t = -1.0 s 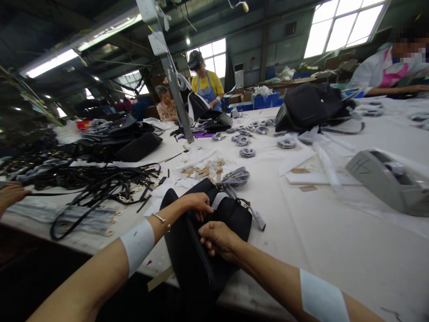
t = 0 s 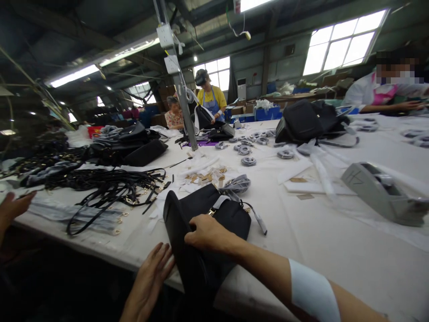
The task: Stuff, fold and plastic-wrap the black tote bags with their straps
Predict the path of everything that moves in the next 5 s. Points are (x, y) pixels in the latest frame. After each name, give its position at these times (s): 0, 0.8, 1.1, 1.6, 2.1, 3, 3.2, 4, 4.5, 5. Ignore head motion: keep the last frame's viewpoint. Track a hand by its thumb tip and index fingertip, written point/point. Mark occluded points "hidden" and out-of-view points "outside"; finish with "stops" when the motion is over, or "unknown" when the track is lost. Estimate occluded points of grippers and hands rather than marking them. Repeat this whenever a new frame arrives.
black tote bag: (204, 237) (270, 211) (283, 229) (279, 238) (278, 242) (276, 253) (276, 254) (275, 252) (276, 251) (271, 229)
coiled grey wrapped strap: (238, 185) (238, 185) (238, 185) (238, 185) (238, 185) (238, 185) (238, 185) (238, 185) (238, 185) (245, 174)
left hand: (166, 251)/(165, 244) (289, 236)/(289, 232) (282, 278)/(291, 254) (221, 226)/(228, 236) (238, 231)/(232, 223) (248, 228)/(238, 238) (246, 228)/(238, 235) (232, 197)/(229, 203) (240, 200)/(231, 198) (243, 173)/(244, 173)
right hand: (188, 239)/(189, 238) (247, 253)/(244, 262) outside (343, 203)/(342, 211) unknown

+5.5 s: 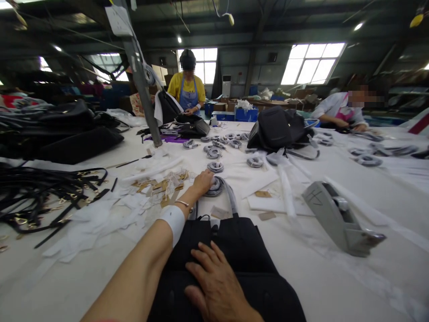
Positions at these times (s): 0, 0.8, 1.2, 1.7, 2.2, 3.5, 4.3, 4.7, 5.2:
black tote bag: (225, 273) (227, 297) (222, 277) (226, 274) (229, 273) (228, 273) (228, 274) (223, 288) (228, 311)
left hand: (213, 181)/(214, 175) (184, 276)/(188, 251) (161, 256)/(166, 257) (205, 220)/(209, 216) (207, 222)/(207, 221) (208, 229)/(206, 227) (242, 212)/(234, 211) (190, 311)/(197, 271) (176, 292)/(167, 261)
right hand: (187, 294)/(184, 266) (175, 259)/(172, 258) (163, 245)/(163, 248) (159, 248)/(154, 236) (156, 253)/(157, 251) (160, 250)/(161, 250) (164, 245)/(150, 240) (165, 237)/(161, 238) (264, 246)/(261, 246)

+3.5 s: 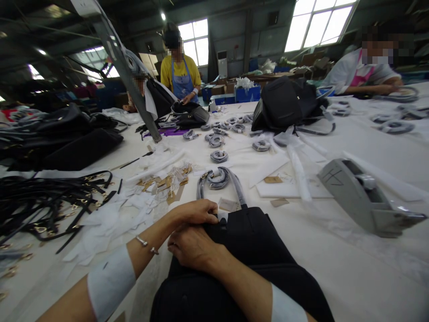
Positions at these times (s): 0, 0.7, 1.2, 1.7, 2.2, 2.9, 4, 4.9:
black tote bag: (241, 267) (242, 268) (237, 283) (244, 305) (240, 320) (233, 285) (243, 276) (237, 314)
long translucent wrapping strip: (299, 174) (299, 174) (299, 174) (299, 174) (299, 174) (299, 174) (299, 174) (241, 227)
left hand: (216, 223)/(214, 221) (252, 203)/(243, 202) (205, 307)/(208, 269) (190, 290)/(177, 259) (176, 287)/(171, 258) (185, 267)/(181, 241) (222, 290)/(216, 278) (193, 250)/(204, 227)
right hand: (170, 249)/(171, 248) (173, 243)/(158, 240) (173, 236)/(169, 238) (279, 240)/(275, 239) (316, 278)/(299, 271) (294, 253)/(287, 242) (294, 213)/(293, 221) (301, 258)/(290, 237)

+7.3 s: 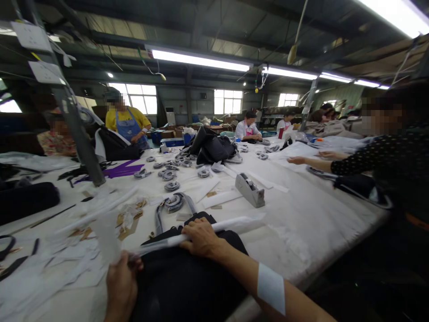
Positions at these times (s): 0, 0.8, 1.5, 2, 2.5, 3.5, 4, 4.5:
black tote bag: (188, 273) (197, 286) (194, 265) (193, 282) (196, 280) stops
long translucent wrapping strip: (184, 238) (175, 256) (207, 240) (203, 246) outside outside outside outside
left hand: (132, 249)/(130, 254) outside (158, 302)/(151, 286) (161, 300)/(155, 285) (140, 318)/(154, 280) (149, 289)/(138, 291) (152, 288)/(160, 279) outside/(194, 282)
right hand: (179, 247)/(182, 236) (184, 251)/(181, 244) (171, 282)/(170, 271) (221, 245)/(218, 236) (225, 237)/(226, 237) (226, 238)/(231, 237) (214, 247)/(219, 246) (194, 262)/(205, 258)

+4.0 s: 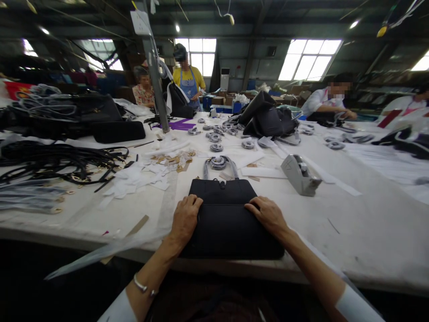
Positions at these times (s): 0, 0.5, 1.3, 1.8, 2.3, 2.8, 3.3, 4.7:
black tote bag: (228, 219) (226, 220) (225, 223) (223, 219) (225, 226) (228, 234) (229, 231) (224, 198)
left hand: (195, 206)/(200, 204) (224, 271)/(224, 218) (212, 231)/(212, 209) (214, 232)/(214, 225) (209, 224)/(201, 218) (198, 225)/(197, 224) (177, 250)/(191, 228) (225, 195)/(222, 196)
right hand: (246, 205)/(249, 207) (226, 207)/(234, 209) (238, 224)/(236, 213) (239, 230)/(237, 222) (262, 228)/(261, 222) (273, 228)/(270, 225) (286, 248)/(269, 222) (224, 188)/(220, 182)

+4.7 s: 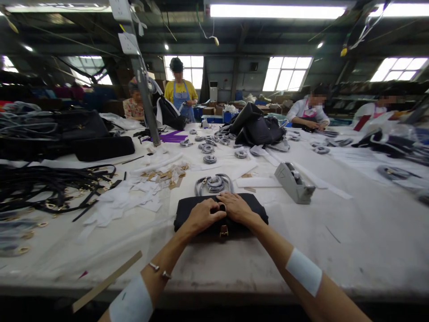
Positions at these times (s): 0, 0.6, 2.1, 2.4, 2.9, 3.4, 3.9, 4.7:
black tote bag: (221, 215) (220, 214) (215, 217) (215, 215) (215, 216) (211, 215) (207, 216) (217, 213)
long translucent wrapping strip: hidden hidden (242, 191) (242, 191) (276, 214) (279, 219) (244, 211) (242, 218)
left hand: (222, 213)/(219, 213) (223, 214)/(224, 216) (229, 220)/(226, 218) (228, 219)/(225, 217) (227, 219)/(226, 218) (227, 219)/(226, 217) (223, 217)/(226, 216) (215, 213)/(222, 209)
right hand: (220, 204)/(216, 197) (227, 218)/(220, 213) (237, 291)/(214, 281) (276, 227)/(277, 217) (269, 215)/(267, 218) (267, 211)/(261, 206) (238, 220)/(229, 214) (219, 228)/(213, 215)

